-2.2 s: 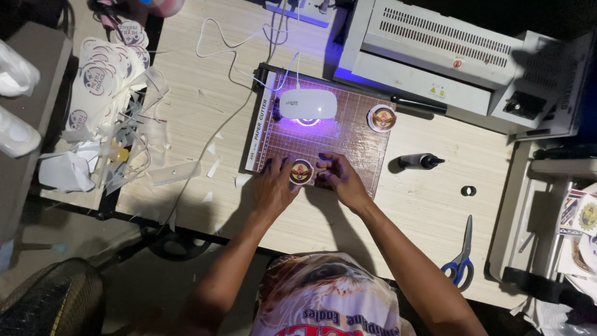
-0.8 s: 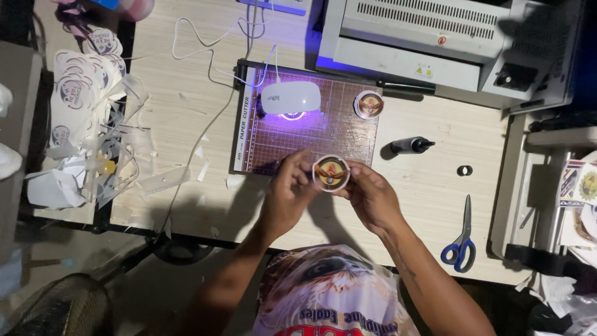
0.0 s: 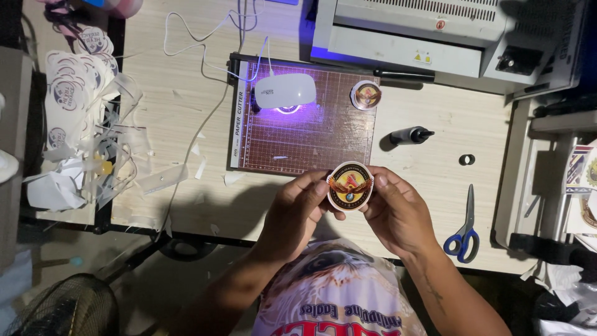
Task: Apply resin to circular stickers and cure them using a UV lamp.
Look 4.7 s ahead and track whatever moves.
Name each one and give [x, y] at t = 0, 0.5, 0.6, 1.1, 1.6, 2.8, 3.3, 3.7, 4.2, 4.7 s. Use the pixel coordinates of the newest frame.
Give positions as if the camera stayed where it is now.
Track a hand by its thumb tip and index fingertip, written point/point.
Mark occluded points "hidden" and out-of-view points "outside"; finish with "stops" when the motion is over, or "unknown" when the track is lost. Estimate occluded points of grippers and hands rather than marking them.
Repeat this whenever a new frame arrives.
left hand: [320, 184]/[340, 179] [320, 188]/[334, 189] [321, 188]/[332, 190] [319, 188]/[331, 192] [322, 190]/[329, 195] [319, 187]/[327, 191] [315, 185]/[328, 189] [314, 183]/[332, 185] stops
right hand: [382, 177]/[362, 172] [386, 179]/[362, 175] [386, 179]/[363, 175] [386, 180]/[365, 175] [386, 181]/[365, 177] [385, 182]/[364, 179] [385, 182]/[364, 179] [387, 183]/[366, 180] [390, 184]/[369, 185] [389, 183]/[363, 185]

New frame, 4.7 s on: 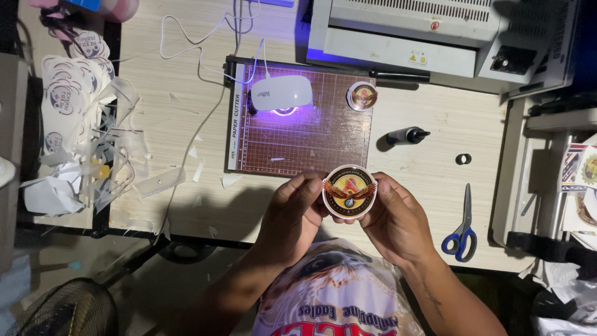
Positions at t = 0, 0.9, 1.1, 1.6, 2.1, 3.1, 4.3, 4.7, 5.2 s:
round eagle emblem sticker: [349, 192] [351, 192] [352, 189] [357, 179] [360, 180] [364, 183] [360, 187] stops
left hand: [314, 181]/[333, 185] [314, 187]/[337, 166] [315, 186]/[338, 162] [320, 176]/[341, 158] [324, 180]/[343, 162] [334, 187]/[343, 162] [322, 182]/[344, 178] stops
right hand: [386, 182]/[360, 184] [388, 179]/[367, 170] [388, 178]/[362, 169] [393, 174]/[366, 163] [393, 174]/[365, 163] [393, 171]/[360, 165] [396, 192]/[384, 171] [395, 194]/[385, 175] [399, 189]/[380, 173]

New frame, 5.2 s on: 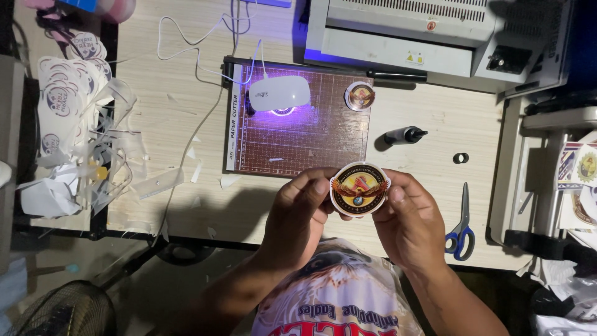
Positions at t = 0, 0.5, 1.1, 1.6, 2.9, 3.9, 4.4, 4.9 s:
round eagle emblem sticker: [359, 189] [359, 190] [357, 186] [345, 164] [336, 152] [341, 141] [344, 150] [348, 150]
left hand: [319, 181]/[340, 180] [320, 185]/[341, 178] [320, 180]/[339, 174] [313, 165]/[328, 156] [314, 153]/[323, 148] [313, 147]/[323, 142] [316, 147]/[325, 148] [311, 151]/[320, 148]
right hand: [399, 190]/[380, 174] [397, 184]/[375, 173] [394, 181]/[372, 170] [374, 162]/[358, 152] [358, 153]/[346, 145] [366, 140]/[352, 131] [372, 146]/[355, 138] [375, 147]/[359, 138]

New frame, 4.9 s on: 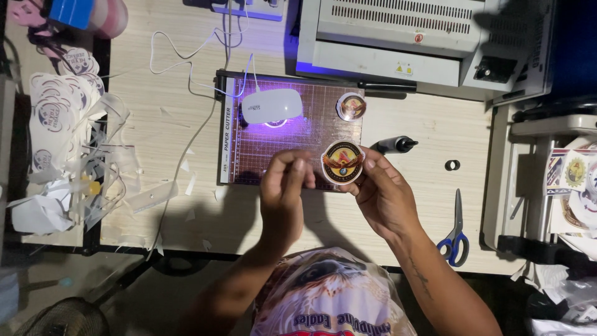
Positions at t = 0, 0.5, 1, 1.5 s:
round eagle emblem sticker: [342, 162] [349, 156] [347, 149] [342, 152]
left hand: [306, 165]/[315, 161] [301, 211]/[308, 205] [302, 157]/[310, 150] [314, 166]/[316, 161]

